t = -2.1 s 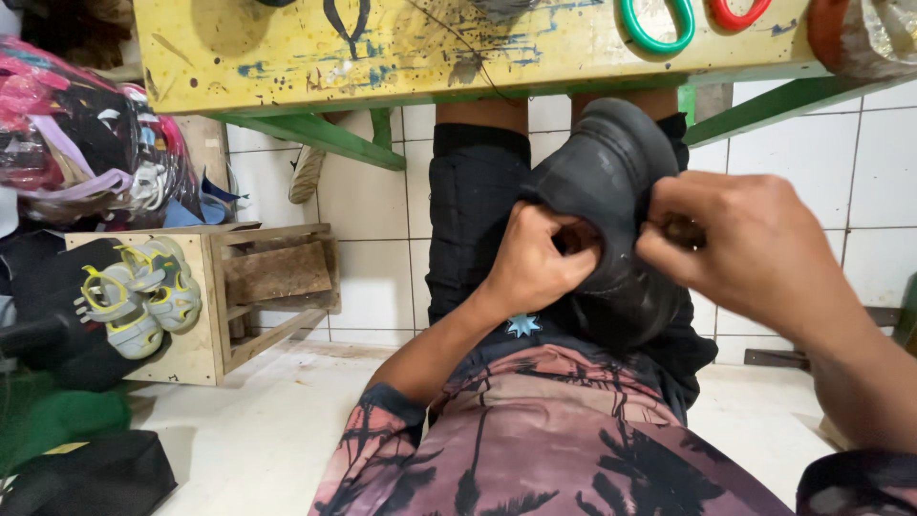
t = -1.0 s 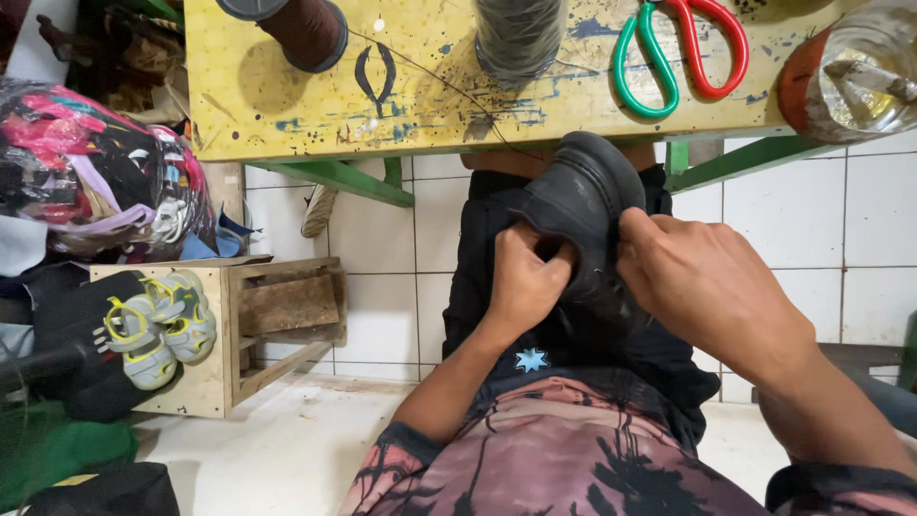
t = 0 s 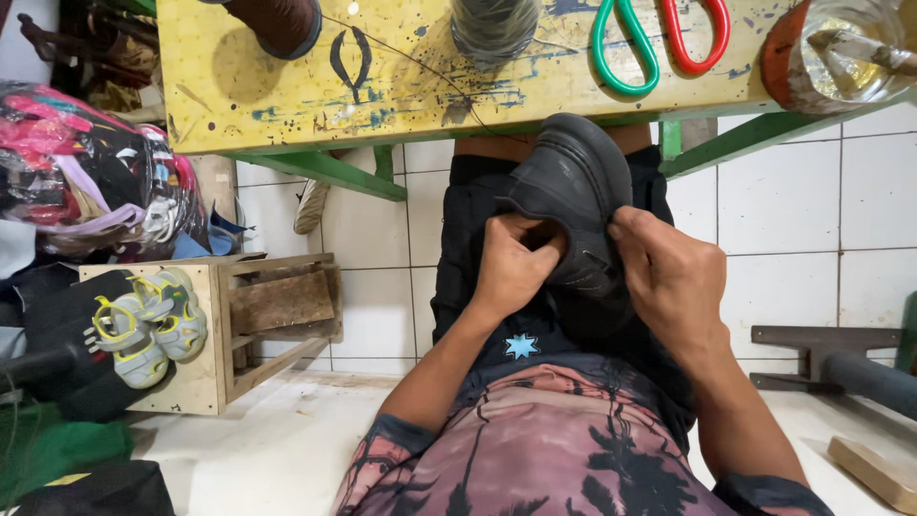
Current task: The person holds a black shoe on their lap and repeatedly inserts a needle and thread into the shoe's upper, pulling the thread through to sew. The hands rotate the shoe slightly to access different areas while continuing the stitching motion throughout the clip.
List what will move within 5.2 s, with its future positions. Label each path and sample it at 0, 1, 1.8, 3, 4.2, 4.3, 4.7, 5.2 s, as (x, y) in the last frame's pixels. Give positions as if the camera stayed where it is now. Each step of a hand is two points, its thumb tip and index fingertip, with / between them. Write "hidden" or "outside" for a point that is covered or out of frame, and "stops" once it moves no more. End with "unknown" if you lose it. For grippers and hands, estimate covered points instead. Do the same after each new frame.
black shoe: (577, 212) (583, 215) (580, 214) (569, 215) (568, 225) (569, 225) (567, 222) (539, 215)
dark sewing thread: hidden (620, 247) hidden hidden (605, 239) (606, 239) (605, 240) (579, 224)
left hand: (559, 236)/(576, 230) (554, 237)/(551, 250) (557, 233)/(561, 238) (556, 231)/(564, 228) (525, 237)/(508, 244) (524, 235)/(510, 247) (526, 236)/(506, 250) (479, 224)/(472, 257)
right hand: (622, 226)/(612, 224) (633, 262)/(634, 248) (632, 215)/(618, 208) (613, 220)/(607, 217) (758, 273)/(759, 255) (722, 233)/(710, 218) (631, 344)/(608, 306) (554, 271)/(597, 233)

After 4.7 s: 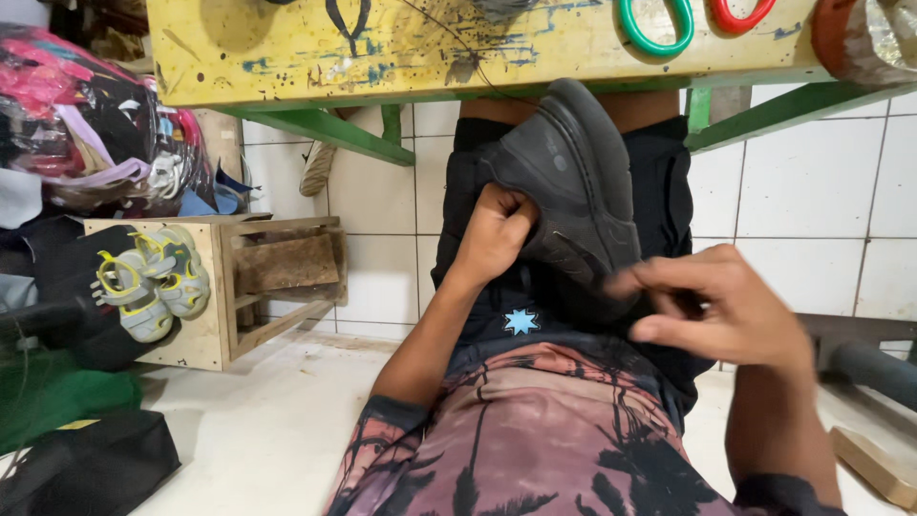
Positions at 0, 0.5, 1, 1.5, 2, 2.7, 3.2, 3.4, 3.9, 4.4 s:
black shoe: (573, 198) (544, 190) (532, 191) (522, 191) (522, 189) (536, 202) (525, 197) (526, 198) (526, 195) (526, 203)
dark sewing thread: (613, 219) (585, 202) (442, 203) hidden hidden hidden hidden hidden hidden hidden
left hand: (529, 211)/(506, 225) (479, 197)/(470, 231) (376, 188)/(396, 225) (510, 215)/(522, 193) (522, 217)/(533, 196) (518, 213)/(528, 192) (516, 217)/(525, 196) (515, 218)/(525, 197) (516, 218)/(524, 197) (514, 209)/(517, 184)
right hand: (629, 334)/(610, 292) (555, 251)/(604, 212) (553, 245)/(586, 217) (543, 248)/(567, 223) (544, 245)/(564, 218) (649, 198)/(630, 171) (576, 216)/(556, 201) (574, 217)/(557, 203) (573, 214)/(553, 200) (548, 200)/(557, 201)

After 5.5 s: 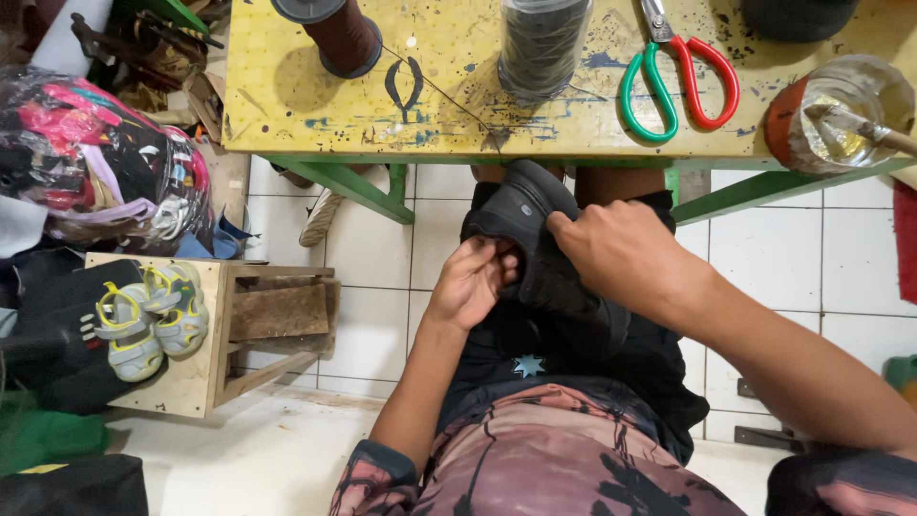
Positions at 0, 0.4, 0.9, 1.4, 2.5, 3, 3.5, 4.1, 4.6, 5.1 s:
black shoe: (542, 251) (545, 250) (549, 248) (556, 250) stops
dark sewing thread: hidden hidden hidden hidden (568, 273) hidden hidden (596, 260) (719, 343) (598, 242)
left hand: (495, 247)/(499, 241) (528, 245)/(539, 241) (528, 253)/(543, 258) (539, 246)/(549, 256) (542, 253)/(546, 261) (543, 247)/(549, 260) (540, 249)/(549, 259) (537, 252)/(543, 264) (534, 259)/(537, 272) (512, 261)/(518, 279)
right hand: (581, 241)/(565, 228) (593, 245)/(573, 218) (591, 249)/(579, 236) (589, 248)/(612, 252) (602, 262)/(584, 254) (598, 249)/(593, 235) (596, 237)/(590, 234) (609, 289)/(611, 296) (807, 412)/(800, 420) (568, 283)/(601, 232)

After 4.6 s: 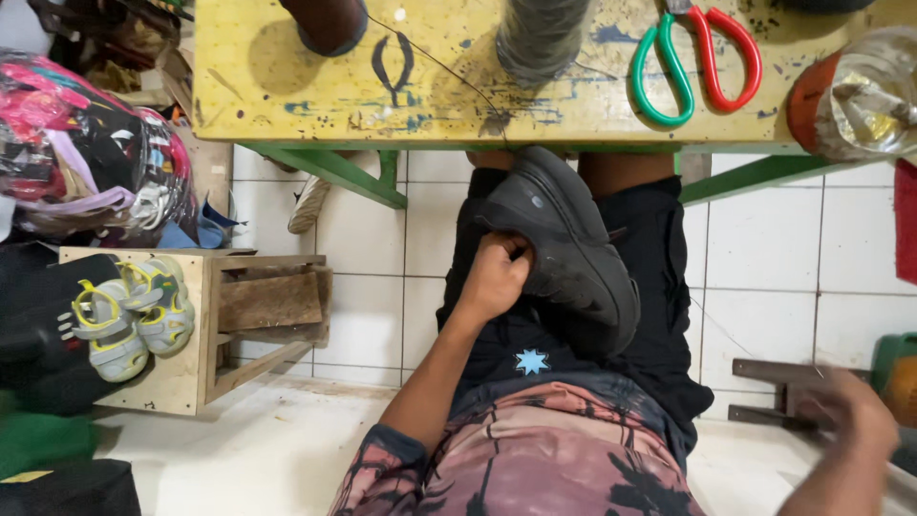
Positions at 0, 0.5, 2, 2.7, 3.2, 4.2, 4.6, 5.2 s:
black shoe: (563, 249) (560, 246) (548, 241) (554, 248) (555, 243) (553, 242) stops
dark sewing thread: (721, 330) (603, 233) hidden hidden hidden hidden hidden hidden
left hand: (535, 251)/(538, 264) (511, 253)/(518, 273) (530, 246)/(537, 236) (532, 263)/(547, 243) (534, 263)/(546, 243) (536, 260)/(548, 247) (531, 258)/(540, 245) (529, 259)/(545, 242)
right hand: (810, 399)/(802, 406) (572, 278)/(607, 223) (558, 266)/(590, 250) (702, 236)/(690, 198) (601, 254)/(593, 246) (604, 256)/(586, 244) (588, 248)/(599, 246) (586, 247)/(597, 244)

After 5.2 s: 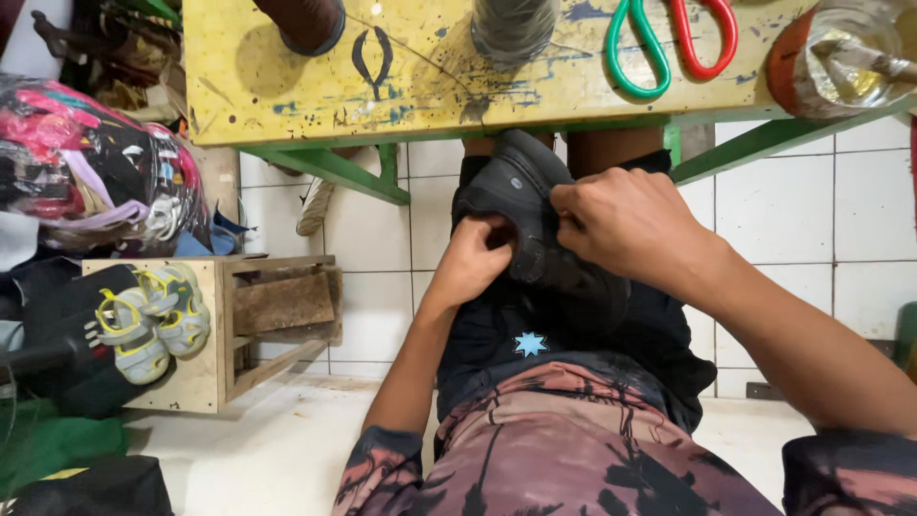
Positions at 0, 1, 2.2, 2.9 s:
left hand: (520, 242)/(535, 224) (534, 231)/(545, 230) stops
right hand: (569, 224)/(581, 221) (586, 221)/(586, 220) (636, 214)/(624, 226) (600, 244)/(593, 235)

